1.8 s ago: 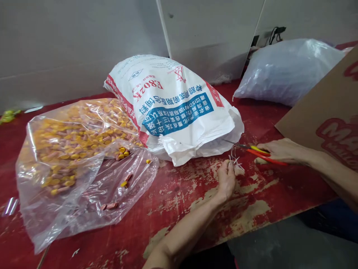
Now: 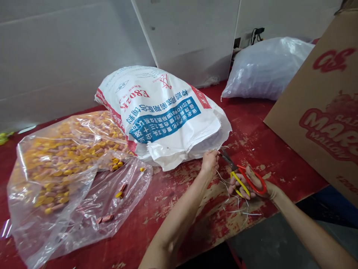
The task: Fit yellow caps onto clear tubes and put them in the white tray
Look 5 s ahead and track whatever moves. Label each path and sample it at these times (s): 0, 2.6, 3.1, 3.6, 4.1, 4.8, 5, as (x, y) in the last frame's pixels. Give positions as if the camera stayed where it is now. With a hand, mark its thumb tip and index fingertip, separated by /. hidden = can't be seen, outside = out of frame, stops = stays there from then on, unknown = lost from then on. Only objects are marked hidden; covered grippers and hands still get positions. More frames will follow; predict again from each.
red and yellow scissors: (238, 173) (46, 261) outside outside stops
bunch of white string: (223, 179) outside outside stops
left hand: (218, 151)/(219, 153) outside outside outside outside outside outside
right hand: (246, 169)/(233, 183) outside outside outside outside outside outside

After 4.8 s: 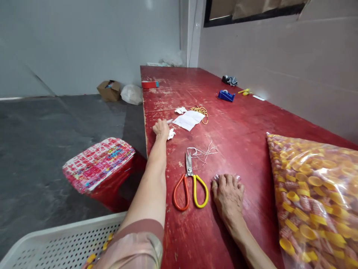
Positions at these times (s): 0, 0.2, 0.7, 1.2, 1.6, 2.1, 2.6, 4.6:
clear tube: (216, 178) (219, 179) outside hidden hidden hidden hidden outside
clear tube: (237, 178) (241, 180) outside hidden hidden hidden hidden hidden
yellow cap with pink candy: (157, 122) (155, 120) outside hidden hidden hidden hidden outside
left hand: (167, 123)/(167, 123) (154, 123)/(153, 120) unknown
right hand: (216, 181)/(219, 182) (218, 181)/(221, 182) outside unknown

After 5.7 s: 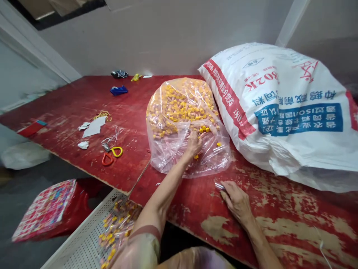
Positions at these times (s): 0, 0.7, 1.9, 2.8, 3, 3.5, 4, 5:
clear tube: (220, 187) (220, 196) (118, 232) hidden hidden hidden hidden hidden
yellow cap with pink candy: hidden (214, 193) (115, 235) hidden hidden hidden hidden hidden
clear tube: hidden hidden hidden (230, 174) (229, 175) (235, 187) (221, 200) hidden
yellow cap with pink candy: hidden hidden hidden hidden (199, 160) (210, 187) (216, 197) hidden
left hand: (200, 139)/(201, 134) (211, 196)/(215, 189) (125, 224)/(125, 229) (197, 137)/(198, 136) (203, 161)/(203, 161) (210, 189)/(209, 185) (211, 194)/(216, 197) unknown
right hand: (225, 189)/(221, 181) (219, 198)/(218, 192) (218, 150)/(216, 147) (226, 175)/(225, 168) (224, 178)/(222, 170) (233, 189)/(240, 176) (218, 200)/(222, 195) (280, 188)/(275, 182)

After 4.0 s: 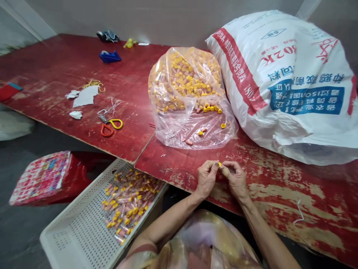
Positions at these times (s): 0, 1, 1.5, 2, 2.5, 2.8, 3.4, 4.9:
clear tube: hidden hidden hidden (313, 157) (248, 158) (233, 155) (228, 159) hidden
yellow cap with pink candy: hidden hidden hidden hidden (200, 115) (209, 138) (223, 156) hidden
right hand: (222, 168)/(225, 165) (277, 158)/(273, 154) (292, 139)/(296, 144) (300, 156)/(313, 150) (247, 161)/(251, 149) (232, 156)/(239, 153) (228, 162)/(228, 156) unknown

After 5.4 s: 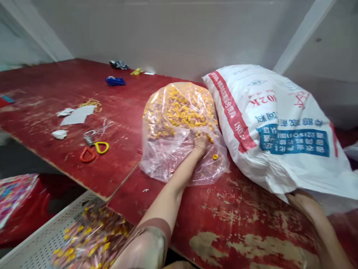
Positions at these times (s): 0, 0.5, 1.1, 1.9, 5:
clear tube: hidden (312, 206) (242, 221) (231, 234) hidden
yellow cap with pink candy: hidden (202, 155) (216, 207) (224, 229) hidden
left hand: (205, 138)/(205, 135) (202, 155)/(202, 153) (217, 205)/(214, 204) (225, 228)/(222, 222) unknown
right hand: (282, 188)/(286, 193) (297, 202)/(306, 195) (244, 222)/(246, 215) (229, 233)/(227, 229) unknown

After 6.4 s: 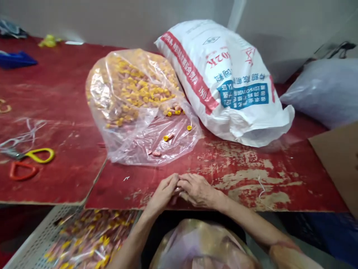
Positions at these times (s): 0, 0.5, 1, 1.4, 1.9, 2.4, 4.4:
clear tube: hidden hidden hidden (247, 159) (211, 151) (207, 151) outside
yellow cap with pink candy: hidden hidden hidden hidden (167, 117) (184, 140) outside
right hand: (182, 192)/(179, 186) (258, 131)/(258, 133) unknown

